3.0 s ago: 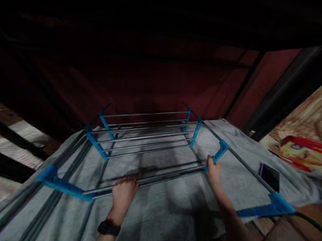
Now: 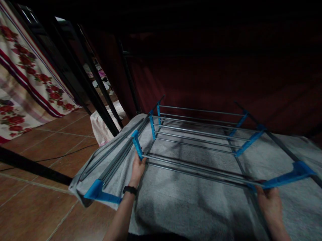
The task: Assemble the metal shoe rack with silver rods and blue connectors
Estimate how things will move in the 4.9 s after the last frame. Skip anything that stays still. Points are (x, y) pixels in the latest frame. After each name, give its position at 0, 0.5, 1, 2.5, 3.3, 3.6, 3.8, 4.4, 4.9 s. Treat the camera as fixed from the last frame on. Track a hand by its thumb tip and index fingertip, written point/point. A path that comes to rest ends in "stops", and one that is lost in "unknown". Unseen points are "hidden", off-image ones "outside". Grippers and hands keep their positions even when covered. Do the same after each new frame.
metal shoe rack frame with blue connectors: (199, 147) (198, 149) (197, 147) (198, 147) (198, 146) (198, 147) (197, 146) (198, 146) (192, 147)
left hand: (145, 157)/(141, 150) (144, 165)/(144, 161) stops

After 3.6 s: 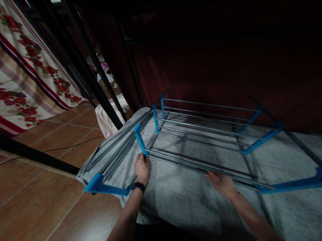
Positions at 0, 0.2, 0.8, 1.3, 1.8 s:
metal shoe rack frame with blue connectors: (203, 143) (202, 143) (203, 142) (196, 143) (195, 140)

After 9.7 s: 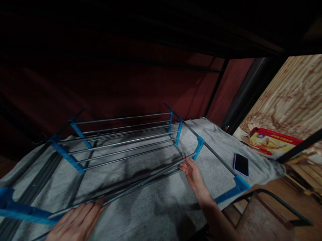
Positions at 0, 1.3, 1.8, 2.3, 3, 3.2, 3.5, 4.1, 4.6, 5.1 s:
metal shoe rack frame with blue connectors: (136, 153) (128, 162) (129, 159) (127, 157) (128, 156) (127, 157) (128, 157) (129, 158) (130, 160) (134, 157)
right hand: (186, 159)/(186, 160) outside (23, 239)/(34, 232) (26, 233)/(30, 227) (37, 223)/(38, 221) (37, 225)/(43, 221) (39, 222)/(44, 220) (41, 221)/(45, 216) (39, 220)/(41, 221) (95, 218)/(84, 213)

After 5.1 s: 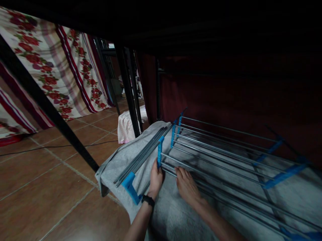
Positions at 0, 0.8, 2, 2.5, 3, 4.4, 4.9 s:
left hand: (161, 168)/(160, 158) (162, 161)/(162, 159) unknown
right hand: (178, 178)/(174, 170) (175, 171)/(174, 170) (175, 170)/(174, 170) (175, 169)/(174, 169) (183, 182)/(179, 174) (177, 178)/(176, 179) (182, 182)/(181, 175)

